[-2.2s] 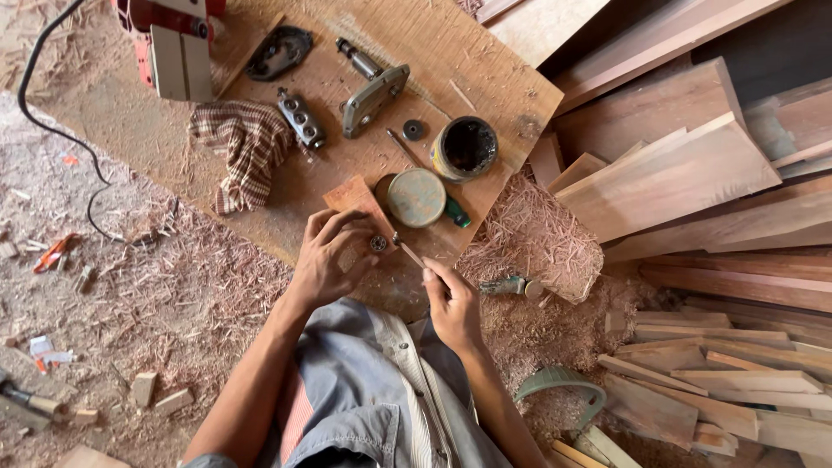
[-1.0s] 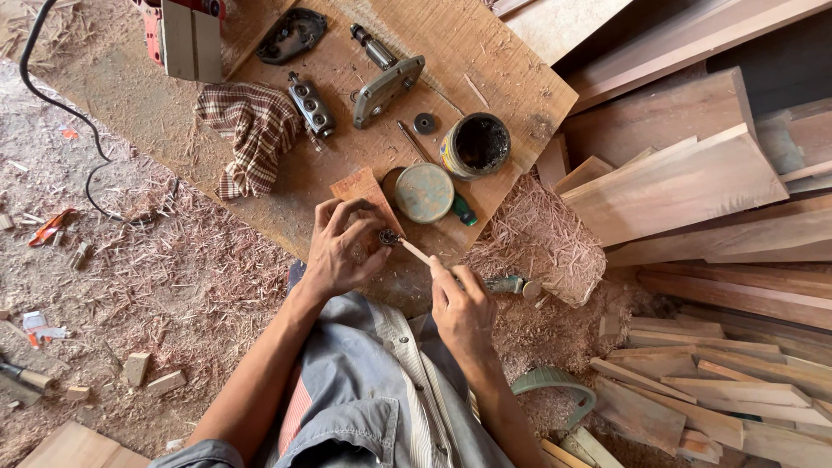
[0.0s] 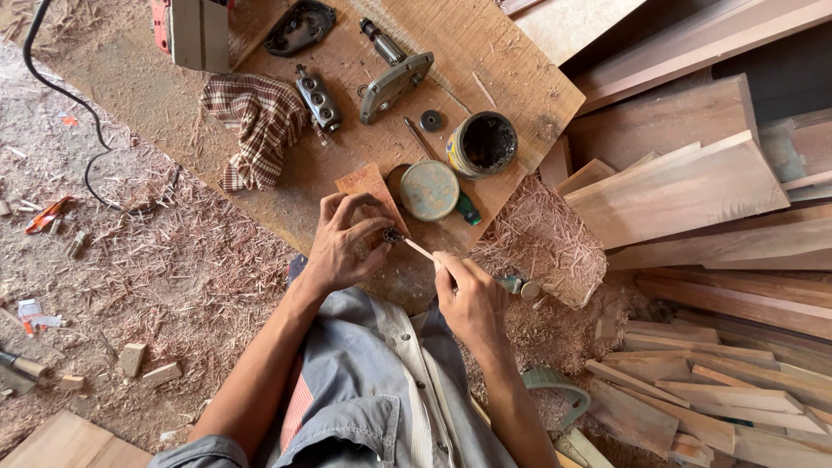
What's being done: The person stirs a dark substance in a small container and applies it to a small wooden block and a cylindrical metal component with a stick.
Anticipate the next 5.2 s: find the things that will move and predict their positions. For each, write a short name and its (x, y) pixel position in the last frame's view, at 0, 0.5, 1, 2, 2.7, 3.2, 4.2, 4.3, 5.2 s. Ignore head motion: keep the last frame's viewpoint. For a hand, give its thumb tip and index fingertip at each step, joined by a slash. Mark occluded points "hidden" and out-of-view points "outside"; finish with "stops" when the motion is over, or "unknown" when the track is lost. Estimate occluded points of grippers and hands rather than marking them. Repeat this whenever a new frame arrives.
thin wooden stick: (422, 251) (425, 247) (419, 240) (419, 245) (424, 235) (424, 226) (422, 240) (422, 242) (423, 229)
right hand: (439, 266)/(439, 252) (441, 266)/(441, 250) (444, 260)/(436, 241) (431, 261)/(431, 245) (449, 248)/(441, 234) (453, 227)/(430, 220) (437, 253)/(435, 241) (435, 255)/(434, 242) (447, 242)/(436, 227)

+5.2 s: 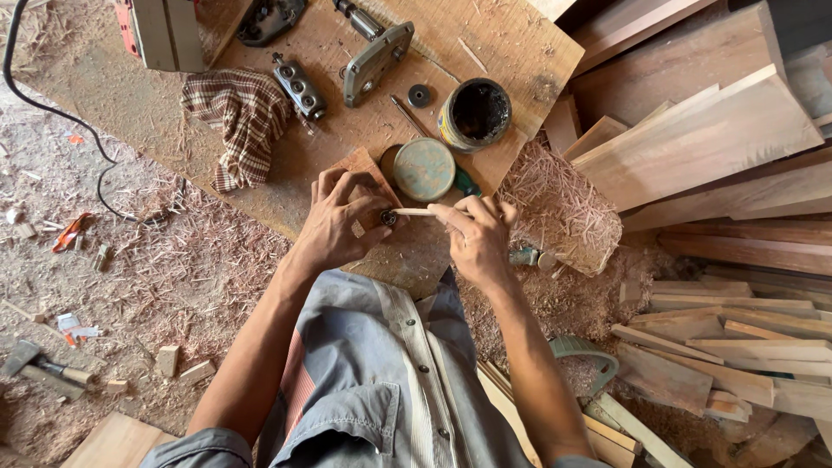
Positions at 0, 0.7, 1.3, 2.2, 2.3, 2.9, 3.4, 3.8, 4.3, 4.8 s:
right hand: (446, 222)/(433, 208) (442, 232)/(440, 223) (439, 232)/(437, 221) (441, 228)/(432, 214) (442, 228)/(432, 216) (438, 235)/(435, 222) (450, 234)/(445, 226) (430, 218)/(417, 212) (417, 234)/(416, 224) (446, 225)/(438, 215)

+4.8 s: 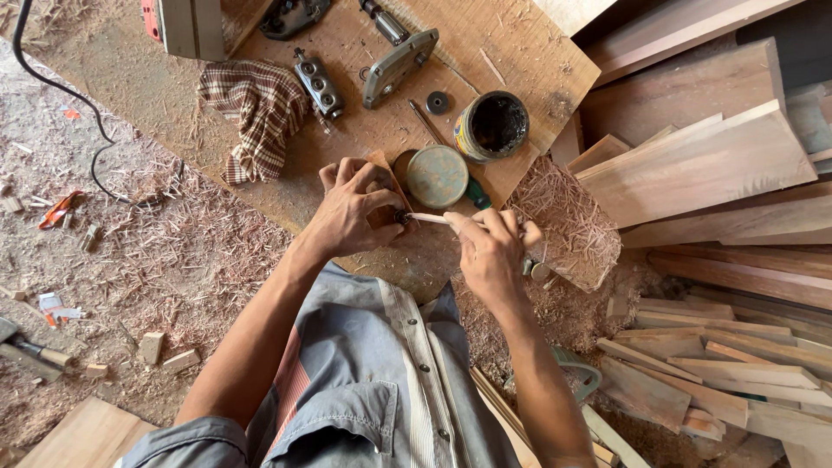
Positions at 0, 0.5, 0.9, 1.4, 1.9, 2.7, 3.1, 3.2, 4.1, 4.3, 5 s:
thin wooden stick: (435, 218) (442, 227) (431, 225) (436, 218) (438, 216) (442, 219) (433, 220) (432, 218) (430, 212) (430, 215) (526, 182)
left hand: (396, 235)/(401, 207) (403, 239)/(400, 206) (396, 236)/(403, 208) (397, 234)/(401, 207) (396, 233)/(397, 207) (395, 233)/(401, 205) (391, 235)/(397, 199) (390, 233)/(396, 198) (392, 230)/(395, 203) (392, 230)/(394, 203) (392, 208)/(392, 186)
right hand: (458, 229)/(450, 218) (458, 235)/(453, 227) (446, 238)/(445, 227) (457, 231)/(449, 219) (460, 228)/(454, 217) (459, 226)/(456, 219) (451, 229)/(447, 220) (450, 227)/(446, 218) (450, 221)/(443, 212) (456, 223)/(445, 215) (539, 209)/(536, 202)

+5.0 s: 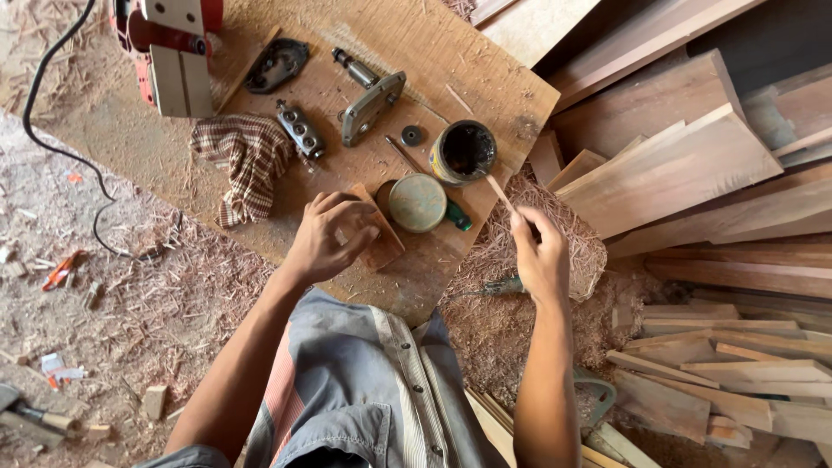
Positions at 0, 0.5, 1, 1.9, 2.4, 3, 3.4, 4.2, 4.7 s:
thin wooden stick: (502, 195) (480, 172) (486, 165) stops
brown plaid cloth: (246, 161) (246, 161) (246, 161) (246, 161) (246, 161) (243, 159) (244, 162) (218, 151) (217, 150)
left hand: (375, 232)/(373, 211) (428, 171)/(429, 147) (309, 259)/(280, 274) (300, 287)/(302, 270) (251, 234)/(260, 232) (260, 207)/(251, 172) (249, 191)/(260, 186) (205, 161)/(224, 166) (212, 174)/(218, 169)
right hand: (515, 219)/(513, 212) (497, 179)/(505, 162) (478, 322)/(488, 317) (445, 306)/(459, 290) (454, 312)/(470, 296) (442, 291)/(461, 276) (303, 254)/(315, 232) (235, 181)/(226, 171) (340, 109)/(337, 121)

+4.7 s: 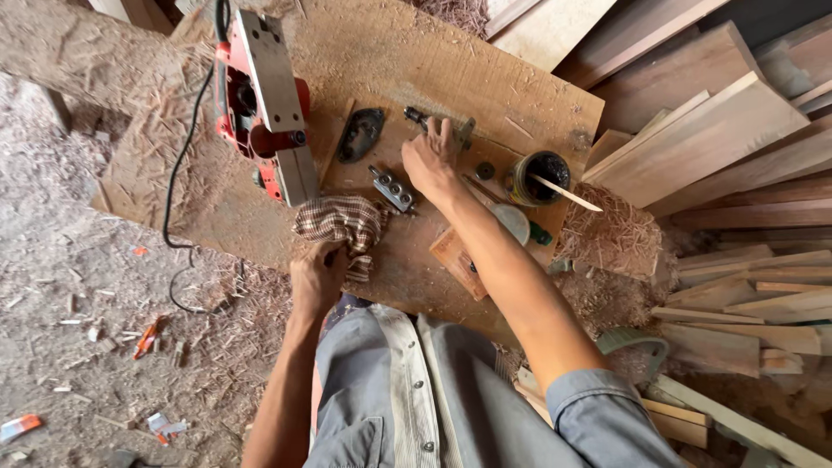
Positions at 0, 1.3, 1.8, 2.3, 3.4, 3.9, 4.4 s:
small thin metal ring: hidden (541, 283) (551, 321) (517, 335) (492, 258) (490, 260) hidden
left hand: (340, 248)/(341, 242) (521, 294)/(519, 281) (538, 326)/(541, 311) (511, 339)/(504, 342) (483, 269)/(481, 261) (483, 262)/(476, 258) (486, 263)/(476, 261)
right hand: (426, 161)/(425, 172) (549, 293)/(549, 271) (562, 331)/(568, 324) (525, 349)/(523, 342) (496, 258)/(497, 252) (502, 266)/(502, 256) (505, 271)/(496, 260)

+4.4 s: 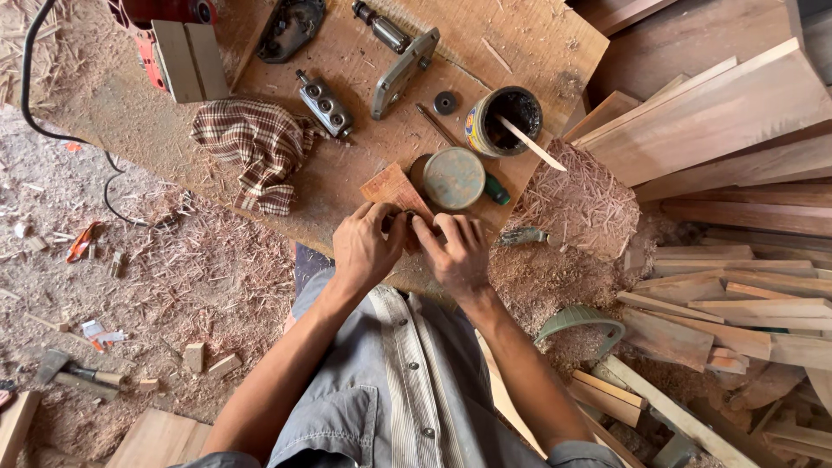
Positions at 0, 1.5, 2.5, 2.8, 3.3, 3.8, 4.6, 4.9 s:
left hand: (403, 216)/(394, 212) (399, 217)/(399, 208) (396, 204)/(397, 194) (386, 217)/(383, 207) (397, 215)/(392, 208) (396, 209)/(397, 195) (395, 207)/(390, 201) (393, 206)/(378, 205)
right hand: (425, 229)/(417, 215) (420, 222)/(420, 213) (424, 226)/(430, 218) (420, 225)/(424, 214) (418, 225)/(414, 210) (427, 229)/(425, 217) (421, 212)/(414, 203) (422, 228)/(414, 202)

